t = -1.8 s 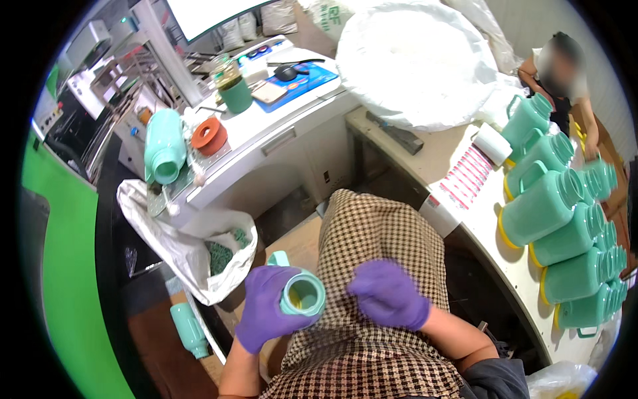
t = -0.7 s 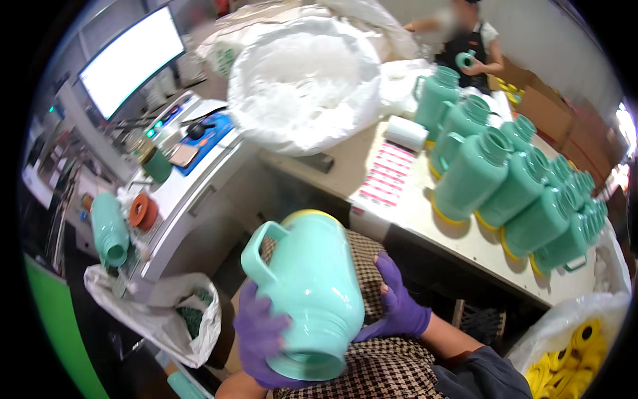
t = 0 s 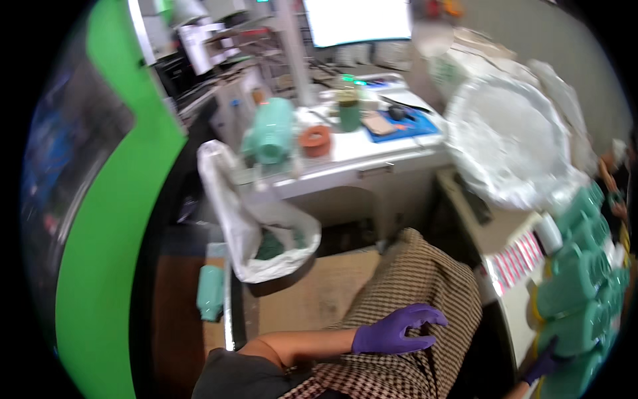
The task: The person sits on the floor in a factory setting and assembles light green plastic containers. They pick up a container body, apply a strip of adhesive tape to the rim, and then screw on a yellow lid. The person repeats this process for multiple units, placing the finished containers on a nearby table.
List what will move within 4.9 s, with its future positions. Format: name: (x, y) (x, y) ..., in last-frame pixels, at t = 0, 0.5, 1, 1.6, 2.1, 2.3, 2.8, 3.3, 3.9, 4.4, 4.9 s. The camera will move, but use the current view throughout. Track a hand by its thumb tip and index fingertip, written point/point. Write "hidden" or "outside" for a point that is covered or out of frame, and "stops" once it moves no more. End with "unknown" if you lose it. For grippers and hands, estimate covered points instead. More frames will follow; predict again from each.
mint green jug with yellow base: (573, 331) (575, 367) hidden (582, 371) stops
mint green jug body: (271, 130) (270, 133) (330, 163) (424, 335) (435, 315) (462, 329) (436, 292) (477, 310) outside (589, 338) (588, 339)
yellow round lid: hidden hidden hidden hidden hidden (558, 335) (487, 311) (504, 326) (512, 398) hidden hidden
left hand: (429, 342)/(442, 320) (290, 172)/(273, 141) (275, 218)/(269, 194) (368, 281)/(386, 257) (364, 273)/(376, 270) (394, 294)/(405, 283) (360, 278)/(371, 275) (408, 297)/(418, 279) (468, 373)/(489, 352) (393, 316)/(400, 305) (214, 323)/(215, 323)
right hand: (557, 338)/(573, 353) (547, 338)/(569, 332) unknown

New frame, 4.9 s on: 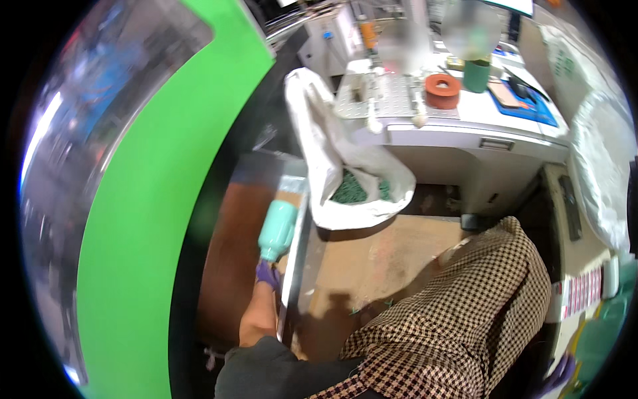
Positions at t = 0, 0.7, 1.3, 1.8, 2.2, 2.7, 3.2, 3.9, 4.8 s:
mint green jug body: (277, 229) (267, 237) (459, 273) (501, 272) (501, 273) (452, 270) (462, 275) (533, 312) (528, 265)
green plastic scrap: hidden hidden (413, 269) (466, 311) (514, 350) (565, 392) hidden hidden hidden
left hand: (265, 262)/(266, 262) (268, 255)/(256, 232) (415, 283)/(414, 237) (474, 321)/(493, 306) (475, 321)/(493, 306) (445, 295)/(454, 259) (436, 303)/(437, 272) (451, 350)/(460, 378) (449, 330)/(464, 305)
right hand: (553, 362)/(567, 359) (507, 333)/(515, 318) (443, 318)/(454, 298) (455, 326)/(449, 322) (467, 321)/(474, 308) (546, 378)/(556, 366) (494, 285)/(504, 268) (561, 312)/(561, 312) (608, 202)/(612, 195)

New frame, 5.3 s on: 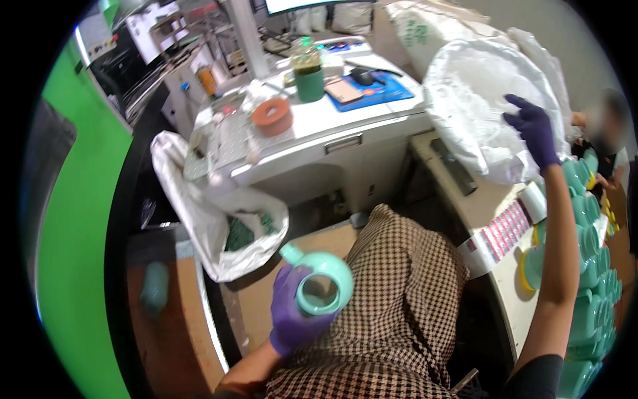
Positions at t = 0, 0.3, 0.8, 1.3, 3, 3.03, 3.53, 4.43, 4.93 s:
mint green jug body: (321, 281) (329, 278) (330, 277) (314, 270) (220, 112) stops
mint green jug body: (155, 287) (155, 287) (155, 287) (155, 287) (155, 287) (155, 287) (182, 261) (325, 290) (329, 291)
white plastic ring: hidden (384, 275) (344, 293) hidden hidden hidden hidden hidden hidden
left hand: (335, 307)/(305, 272) (345, 300)/(309, 258) (346, 307)/(336, 269) (355, 310)/(353, 271) (221, 189)/(192, 176) (217, 208)/(192, 196) (182, 263)/(174, 253) (349, 316)/(336, 306) (373, 310)/(391, 294)
right hand: (502, 122)/(501, 105) (394, 294)/(395, 286) (357, 312)/(342, 300) (361, 318)/(349, 306) (381, 296)/(372, 297) (385, 296)/(376, 297) (391, 295)/(381, 293) (351, 331)/(343, 306) (369, 330)/(364, 323)

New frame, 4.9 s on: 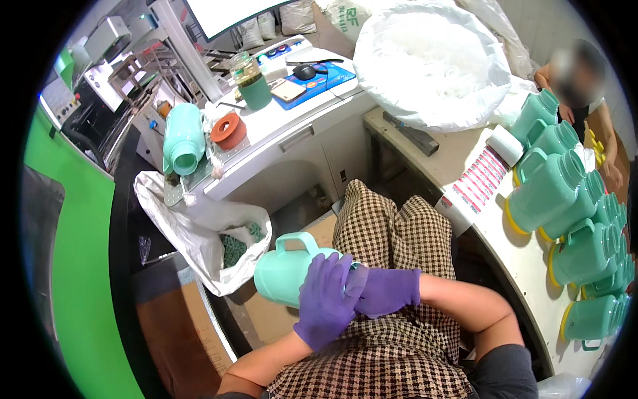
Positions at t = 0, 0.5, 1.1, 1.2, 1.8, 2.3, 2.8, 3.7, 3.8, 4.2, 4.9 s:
mint green jug body: (299, 274) (293, 272) (288, 291) (283, 293) (276, 274) (271, 269) (272, 270) (378, 243) (389, 256) stops
small red and white sticker: hidden hidden hidden hidden hidden hidden hidden hidden hidden (455, 191) (412, 225)
left hand: (351, 287)/(362, 267) (360, 289)/(366, 271) (316, 305)/(296, 293) (308, 306)/(289, 303) (313, 291)/(276, 258) (323, 286)/(283, 247) (327, 287)/(308, 249) (374, 328)/(402, 330) (379, 327)/(406, 335) (382, 321)/(408, 331) (381, 314)/(408, 326)
right hand: (357, 308)/(351, 303) (361, 311)/(365, 302) (272, 242)/(261, 230) (312, 194)/(299, 189) (457, 71)/(459, 66) (324, 288)/(313, 282) (324, 289)/(308, 282) (448, 207)/(459, 191) (449, 205)/(458, 193) (456, 199)/(461, 197) (422, 219)/(424, 225)

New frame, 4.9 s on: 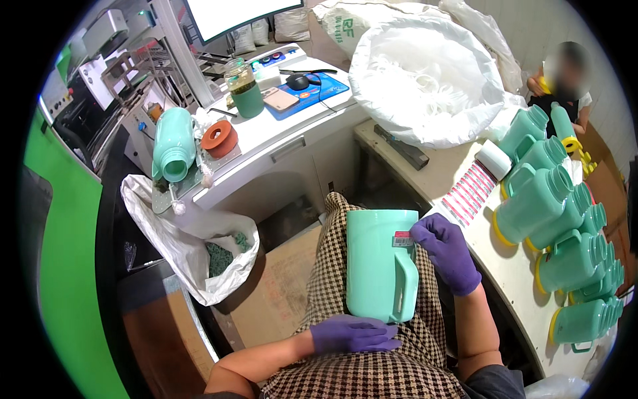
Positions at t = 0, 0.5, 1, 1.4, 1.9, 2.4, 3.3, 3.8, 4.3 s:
mint green jug body: (173, 144) (173, 144) (172, 143) (230, 202) (394, 287) (349, 315) (407, 277) (411, 273) (422, 264)
mint green jug body: (382, 265) (267, 271) (161, 288) (136, 200) (171, 145) stops
left hand: (371, 325)/(398, 336) (258, 331)/(226, 311) (173, 352)/(161, 341) (178, 245)/(148, 243) (199, 168)/(179, 154) (275, 229)/(247, 163) (314, 223)/(327, 209) (323, 244)/(326, 222) (323, 244)/(327, 220)
right hand: (413, 232)/(415, 238) (325, 182)/(314, 161) (205, 173)/(191, 167) (317, 231)/(317, 223) (452, 260)/(443, 249) (379, 278)/(377, 258) outside outside (561, 362)/(569, 337)

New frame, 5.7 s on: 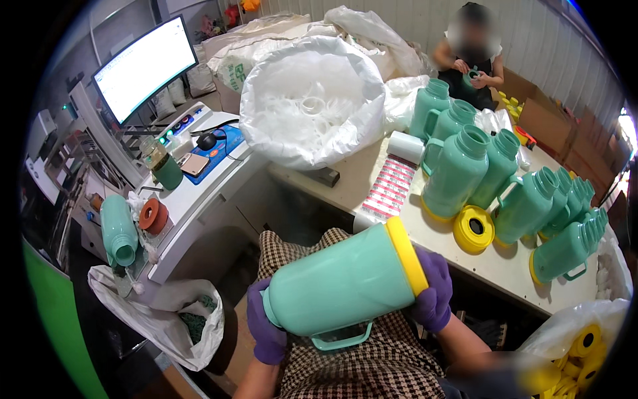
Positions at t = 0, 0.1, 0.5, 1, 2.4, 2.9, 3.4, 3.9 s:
mint green jug body: (334, 286) (341, 286) (342, 321) (418, 279) (559, 254) hidden hidden hidden
mint green jug body: (119, 229) (119, 229) (119, 229) (119, 229) (119, 229) (119, 229) (118, 236) (133, 224)
yellow round lid: (407, 256) (415, 257) (424, 325) (489, 246) hidden hidden hidden hidden
yellow round lid: (474, 228) (474, 228) (474, 228) (474, 228) (474, 228) (471, 227) (478, 231) (495, 248)
left hand: (276, 297)/(273, 282) (277, 297)/(272, 282) (282, 305)/(277, 291) (392, 323)/(398, 260) (373, 282)/(375, 275) (249, 265)/(240, 253) (160, 263)/(135, 249) (133, 288)/(106, 282)
right hand: (425, 293)/(416, 246) (419, 285)/(418, 252) (442, 251)/(431, 220) (436, 297)/(468, 278) (504, 237)/(520, 229) (473, 243)/(477, 221) (473, 246)/(479, 229) (479, 256)/(490, 243)

